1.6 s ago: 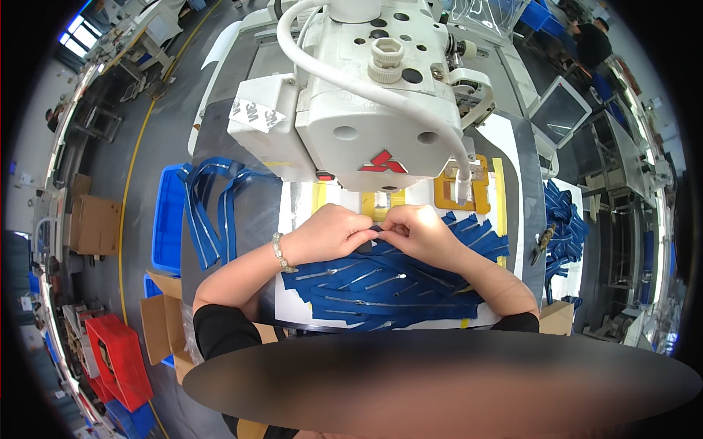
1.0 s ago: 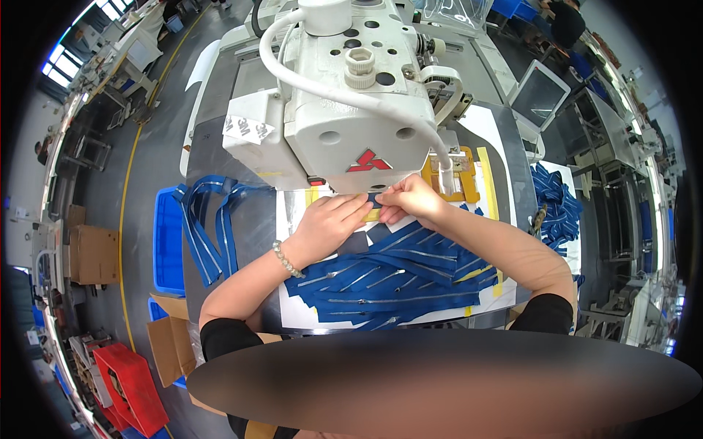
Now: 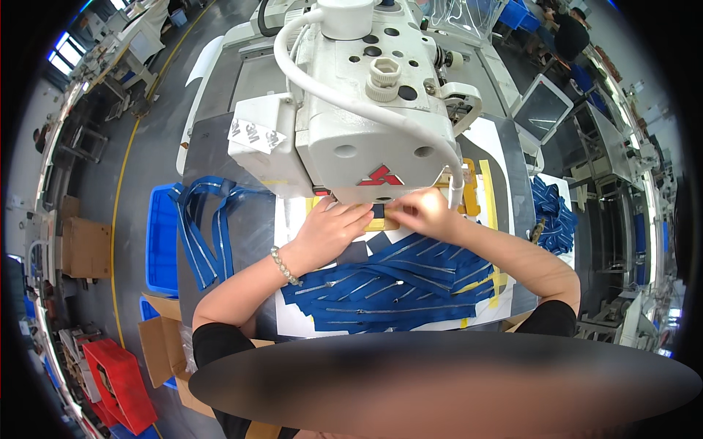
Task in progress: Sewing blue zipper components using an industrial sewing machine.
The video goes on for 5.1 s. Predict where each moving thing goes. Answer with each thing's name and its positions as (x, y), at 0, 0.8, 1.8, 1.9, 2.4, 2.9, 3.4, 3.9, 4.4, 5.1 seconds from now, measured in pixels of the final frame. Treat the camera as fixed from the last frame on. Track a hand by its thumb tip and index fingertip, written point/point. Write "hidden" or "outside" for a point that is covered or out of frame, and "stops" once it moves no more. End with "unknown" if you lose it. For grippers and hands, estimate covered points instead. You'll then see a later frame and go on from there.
blue zipper: hidden hidden hidden hidden hidden hidden (397, 242) (397, 242) (397, 242) (435, 218)
blue zipper: hidden hidden (386, 328) (386, 328) (386, 328) (386, 328) (387, 327) (381, 335) (383, 316) (391, 313)
right hand: (391, 216)/(385, 202) (408, 234)/(387, 219) (408, 234)/(388, 217) (409, 235)/(389, 216) (408, 235)/(388, 215) (407, 233)/(388, 215) (385, 314)/(395, 302) (392, 332)/(380, 328) (383, 310)/(383, 290) (439, 219)/(436, 213)

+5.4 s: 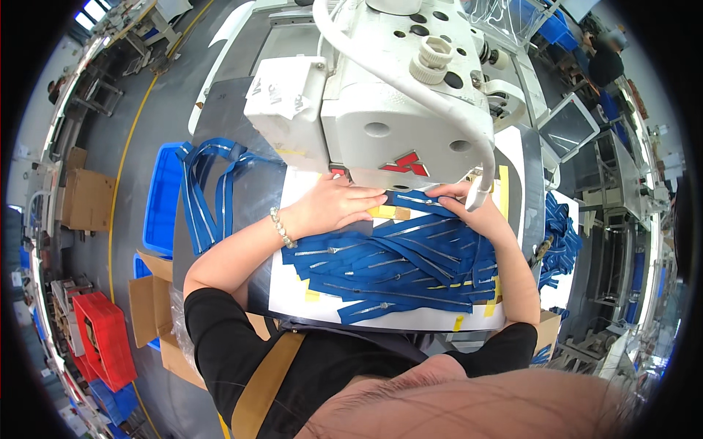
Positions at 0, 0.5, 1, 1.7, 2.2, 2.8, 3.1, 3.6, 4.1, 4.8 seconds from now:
blue zipper: (442, 204) (443, 202) (436, 202) (419, 201) stops
right hand: (440, 204)/(432, 193) (416, 154)/(417, 137) (416, 183)/(421, 167) (433, 211)/(420, 200) (431, 214)/(421, 201) (431, 215)/(421, 203) (426, 216)/(414, 208) (421, 215)/(417, 205) (431, 215)/(420, 203) (432, 215)/(419, 204)

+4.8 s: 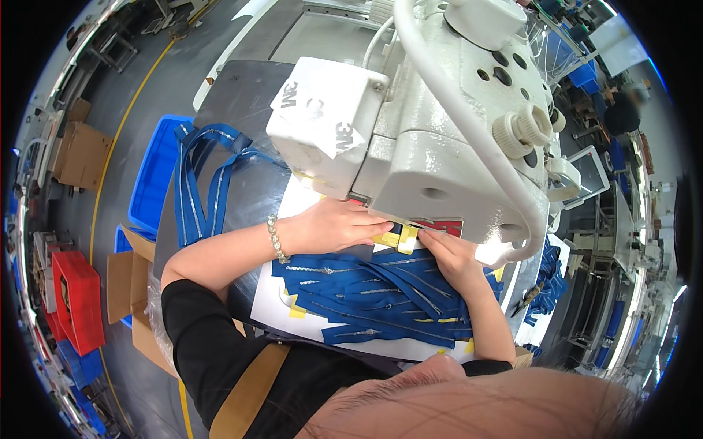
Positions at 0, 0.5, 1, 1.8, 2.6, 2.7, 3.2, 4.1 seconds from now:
blue zipper: (422, 234) (422, 234) (423, 232) hidden (401, 226) (400, 226) hidden hidden
left hand: (369, 245)/(386, 227) (369, 243)/(388, 229) (368, 239)/(390, 228) (370, 239)/(390, 227) (364, 242)/(380, 216) (366, 241)/(382, 216) (361, 234)/(386, 224) (365, 229)/(389, 216)
right hand: (433, 246)/(423, 233) (435, 245)/(424, 233) (435, 247)/(425, 233) (421, 247)/(411, 230) (418, 243)/(403, 232) stops

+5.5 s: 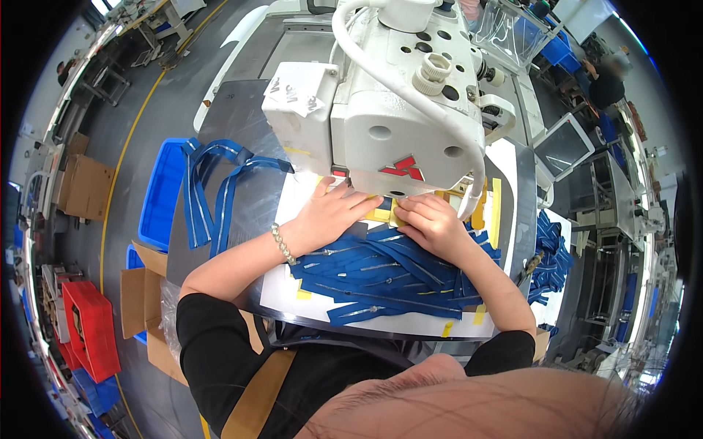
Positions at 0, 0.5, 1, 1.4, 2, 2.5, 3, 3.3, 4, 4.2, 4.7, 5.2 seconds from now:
small dark fabric tab: (386, 204) (384, 204) hidden hidden hidden (385, 204) (385, 204) (385, 204) (385, 204) (385, 204) (387, 204) (397, 219)
blue zipper: hidden hidden hidden hidden hidden (396, 207) (417, 206) (411, 207) (402, 209) (399, 211) (405, 214) (416, 232)
left hand: (356, 213)/(377, 200) (357, 216)/(376, 198) (351, 206)/(349, 197) (353, 198)/(341, 179) (363, 199)/(346, 189) (359, 228)/(354, 187) (368, 229)/(367, 189) (375, 226)/(368, 186) (376, 227)/(365, 194) (378, 229)/(358, 210) (377, 228)/(362, 209) (372, 227)/(370, 204)
right hand: (403, 230)/(401, 213) (401, 230)/(398, 212) (396, 219)/(394, 205) (398, 214)/(402, 203) (402, 214)/(405, 203) (414, 218)/(419, 215) (421, 183)/(435, 163) (414, 196)/(424, 173) (421, 211)/(408, 195) (411, 210)/(406, 200) (409, 215)/(401, 206) (405, 236)/(396, 225)

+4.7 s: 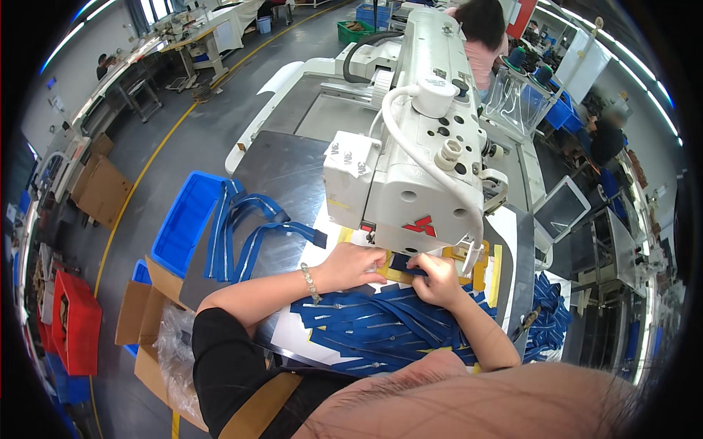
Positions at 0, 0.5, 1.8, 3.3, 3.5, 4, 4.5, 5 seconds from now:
small dark fabric tab: (399, 262) (407, 276) (334, 276) (311, 230) stops
blue zipper: (415, 270) (422, 287) (318, 326) (250, 225) stops
small dark fabric tab: hidden hidden (354, 279) (389, 295) (390, 298) (396, 279) stops
left hand: (388, 284)/(375, 266) (383, 282)/(383, 262) (328, 288)/(329, 285) (387, 289)/(401, 275) (381, 291)/(396, 291) (390, 293)/(391, 285) (388, 282)/(384, 279) (387, 280)/(378, 278)
right hand: (417, 273)/(411, 264) (412, 292)/(405, 282) (372, 379)/(348, 360) (401, 285)/(404, 288) (401, 281)/(405, 286) (398, 283)/(398, 281) (392, 288)/(394, 277) (392, 288)/(395, 278)

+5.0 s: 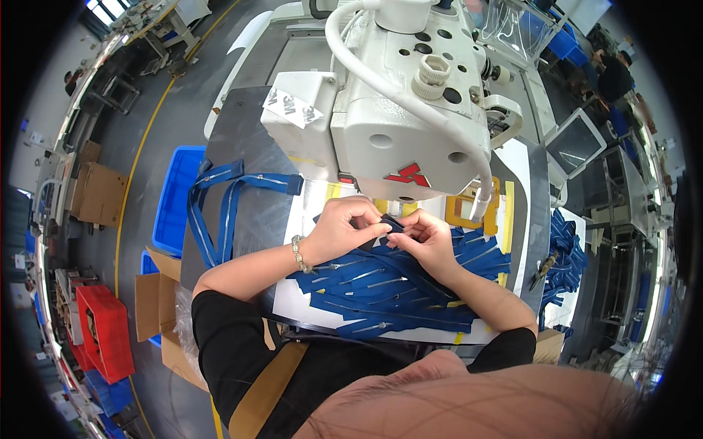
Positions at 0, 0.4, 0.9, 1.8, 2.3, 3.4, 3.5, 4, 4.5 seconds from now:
right hand: (393, 238)/(396, 226) (393, 236)/(395, 227) (391, 236)/(394, 229) (390, 239)/(393, 237) (389, 238)/(390, 238) (390, 244)/(399, 245) (390, 240)/(398, 243) unknown

